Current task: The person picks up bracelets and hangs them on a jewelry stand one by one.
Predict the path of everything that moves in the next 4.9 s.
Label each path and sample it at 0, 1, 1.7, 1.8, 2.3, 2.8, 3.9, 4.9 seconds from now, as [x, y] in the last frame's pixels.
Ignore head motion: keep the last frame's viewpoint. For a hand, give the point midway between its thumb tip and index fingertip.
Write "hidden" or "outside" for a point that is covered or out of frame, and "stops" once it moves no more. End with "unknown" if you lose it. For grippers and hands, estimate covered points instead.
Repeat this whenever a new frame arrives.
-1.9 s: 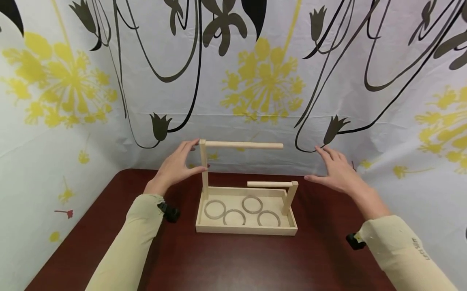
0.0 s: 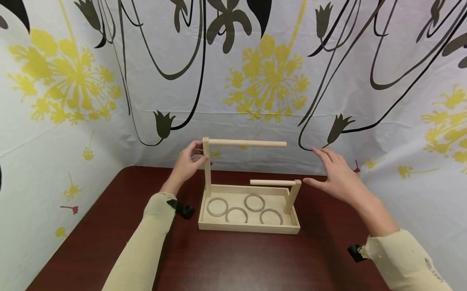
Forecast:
right hand: [312, 163] [295, 166] [276, 171] [274, 171] [264, 175] [251, 179] [230, 192] [228, 197]

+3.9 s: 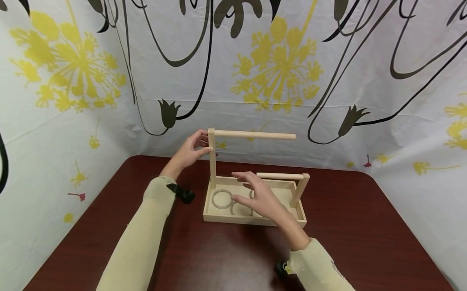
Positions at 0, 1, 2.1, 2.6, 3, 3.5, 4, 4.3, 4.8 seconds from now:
right hand: [236, 185] [234, 190] [231, 192] [229, 189] [227, 191] [223, 197] [221, 194] [221, 191] [219, 188]

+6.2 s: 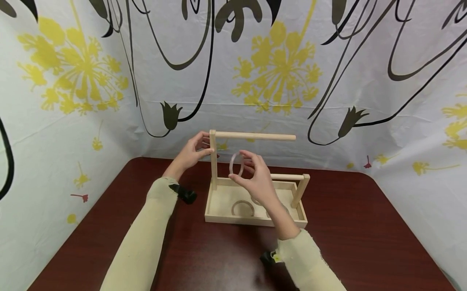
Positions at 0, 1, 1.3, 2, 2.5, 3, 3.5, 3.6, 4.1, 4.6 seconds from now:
translucent pale pink bangle: [236, 165] [272, 151] [279, 148] [290, 146] [293, 144] [290, 142] [283, 142] [281, 142] [273, 142] [268, 142]
right hand: [238, 163] [273, 148] [282, 147] [294, 144] [297, 142] [294, 140] [292, 140] [291, 140] [280, 141] [273, 142]

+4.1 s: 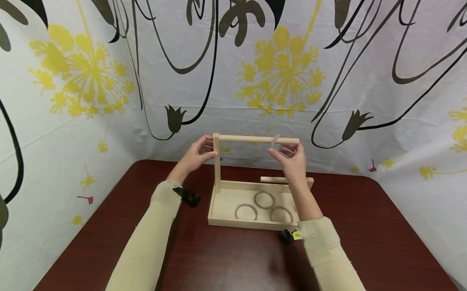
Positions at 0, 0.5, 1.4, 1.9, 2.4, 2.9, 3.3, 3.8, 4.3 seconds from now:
translucent pale pink bangle: [276, 145] [271, 145] [262, 146] stops
right hand: [284, 143] [276, 145] [272, 146] [274, 148] [276, 148] [277, 149] [278, 151] [276, 156] [270, 162]

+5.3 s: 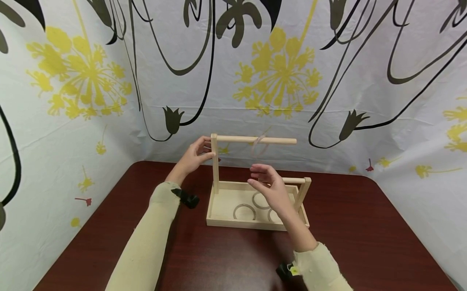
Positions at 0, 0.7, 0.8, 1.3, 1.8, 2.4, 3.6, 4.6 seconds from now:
translucent pale pink bangle: [244, 213] [244, 213] [244, 213] [244, 213] [244, 213] [243, 210] [239, 199] [234, 188]
right hand: [255, 173] [245, 193] [246, 194] [250, 199] [247, 203] [241, 206] [238, 198] [233, 186]

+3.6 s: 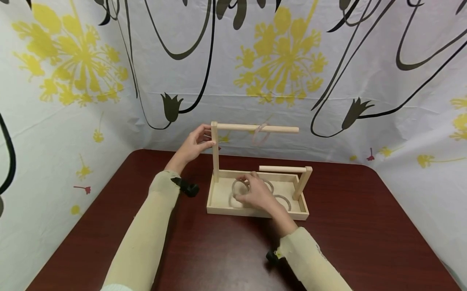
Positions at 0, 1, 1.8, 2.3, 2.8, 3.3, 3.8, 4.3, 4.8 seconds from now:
translucent pale pink bangle: [240, 189] [236, 179] [248, 165] [261, 152] [272, 143] [285, 131] [293, 127] [296, 128] [292, 131]
right hand: [239, 188] [234, 177] [247, 163] [263, 151] [274, 141] [286, 127] [294, 123] [297, 125] [293, 128]

